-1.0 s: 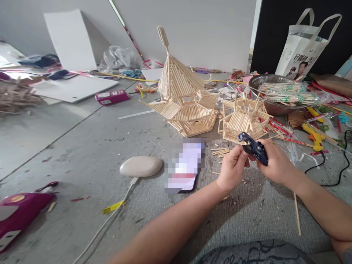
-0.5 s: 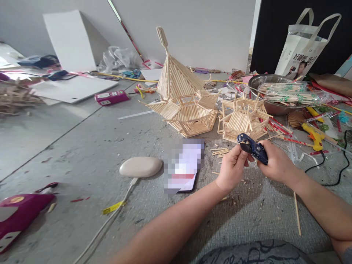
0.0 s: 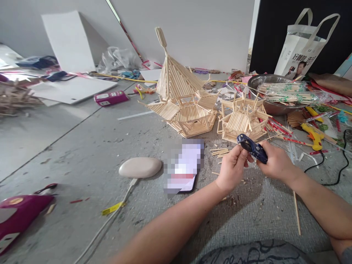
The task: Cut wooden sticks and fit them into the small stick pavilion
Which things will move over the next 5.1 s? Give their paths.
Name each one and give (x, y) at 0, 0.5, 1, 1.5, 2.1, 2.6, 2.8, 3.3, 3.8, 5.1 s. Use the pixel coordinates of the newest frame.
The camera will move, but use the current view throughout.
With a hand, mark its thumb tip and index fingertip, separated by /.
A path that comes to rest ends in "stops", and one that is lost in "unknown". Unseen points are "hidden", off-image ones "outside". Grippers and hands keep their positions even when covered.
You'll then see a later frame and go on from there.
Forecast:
blue ratchet pipe cutter: (254, 149) (255, 148) (254, 147) (254, 148) (255, 148) (274, 138) (266, 149) (264, 165) (267, 160) (259, 153)
short wooden stick: (242, 147) (244, 146) (242, 145) (242, 146) (244, 146) (254, 149) (223, 129) (222, 119) (234, 133) (246, 149)
left hand: (248, 149)/(249, 160) (247, 147)/(248, 158) (247, 147)/(248, 159) (247, 148)/(246, 160) (247, 148)/(247, 160) (255, 151)/(255, 162) (228, 133)/(233, 142) (224, 131)/(230, 136) (233, 135)/(237, 141) (252, 152)/(253, 160)
right hand: (259, 160)/(258, 152) (259, 158)/(257, 154) (261, 158)/(257, 150) (262, 159)/(258, 150) (261, 158)/(261, 156) (267, 150)/(261, 142) (275, 158)/(261, 138) (280, 164)/(260, 145) (282, 162)/(265, 145) (263, 163)/(258, 150)

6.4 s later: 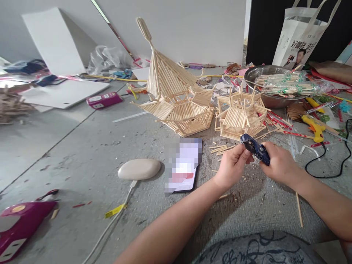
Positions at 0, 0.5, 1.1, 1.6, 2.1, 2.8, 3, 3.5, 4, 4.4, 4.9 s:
blue ratchet pipe cutter: (257, 150) (257, 148) (257, 149) (267, 138) (256, 156) stops
short wooden stick: (244, 147) (246, 146) (248, 145) (247, 143) (242, 131) (245, 122) stops
left hand: (251, 149)/(251, 160) (251, 148)/(251, 160) (251, 148)/(250, 160) (249, 146)/(250, 157) (243, 137)/(242, 150) (248, 128)/(246, 137) (245, 129)/(244, 136) (246, 129)/(245, 136) stops
right hand: (264, 160)/(261, 154) (262, 158)/(263, 156) (260, 157)/(260, 154) (263, 149)/(265, 148) (253, 166)/(253, 149) (249, 125)/(245, 127) (249, 126)/(244, 128) (254, 128)/(247, 119) (253, 129)/(245, 125) (250, 126)/(245, 124) (250, 125)/(245, 122)

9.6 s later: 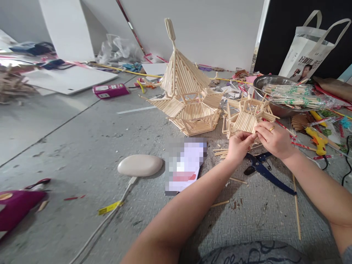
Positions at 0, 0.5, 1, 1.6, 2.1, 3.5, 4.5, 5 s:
blue ratchet pipe cutter: (260, 165) (260, 165) (260, 165) (260, 165) (260, 165) (262, 161) (268, 143) (272, 145)
short wooden stick: (256, 129) (256, 130) (256, 130) (256, 137) (262, 147) (252, 135) hidden hidden
left hand: (259, 134)/(253, 139) (258, 133)/(253, 139) (259, 135)/(253, 139) (256, 138)/(256, 146) (267, 149)/(259, 154) (250, 137)/(249, 143) (251, 143)/(249, 154) (252, 145)/(250, 157)
right hand: (259, 132)/(255, 130) (259, 131)/(255, 130) (259, 131)/(255, 130) (262, 143)/(254, 142) (264, 157)/(259, 151) (273, 171)/(271, 170) (270, 168)/(257, 156) (271, 173)/(261, 163)

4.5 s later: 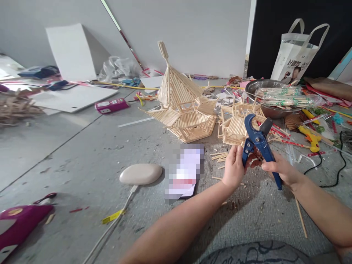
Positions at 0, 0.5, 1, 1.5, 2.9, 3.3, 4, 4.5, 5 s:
blue ratchet pipe cutter: (260, 143) (262, 145) (273, 143) (259, 150) stops
left hand: (242, 145)/(243, 155) (243, 147)/(243, 158) (243, 143)/(245, 145) (245, 147)/(249, 147) (246, 147)/(247, 153) stops
right hand: (260, 167)/(248, 156) (261, 171)/(252, 163) (262, 160)/(258, 148) (260, 161)/(257, 144) (261, 160)/(259, 145) stops

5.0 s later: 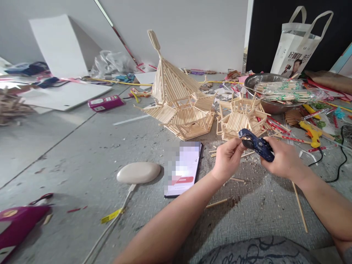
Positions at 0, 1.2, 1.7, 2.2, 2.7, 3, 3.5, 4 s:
blue ratchet pipe cutter: (259, 146) (259, 146) (258, 146) (258, 144) (261, 152) (253, 161) (257, 163) (257, 163)
short wooden stick: (243, 140) (243, 140) (245, 140) (245, 138) (238, 141) (244, 134) (253, 150) (252, 143)
left hand: (246, 143)/(247, 151) (246, 144)/(247, 151) (245, 143)/(247, 150) (245, 140)/(245, 149) (238, 134)/(238, 139) (244, 139)/(244, 140) (254, 152)/(254, 152) (253, 147)/(253, 149)
right hand: (263, 155)/(261, 142) (262, 157)/(259, 146) (259, 157)/(260, 153) (258, 155)/(260, 154) (266, 163)/(260, 148) (255, 174)/(251, 153) (255, 149)/(255, 152) (254, 147)/(253, 151)

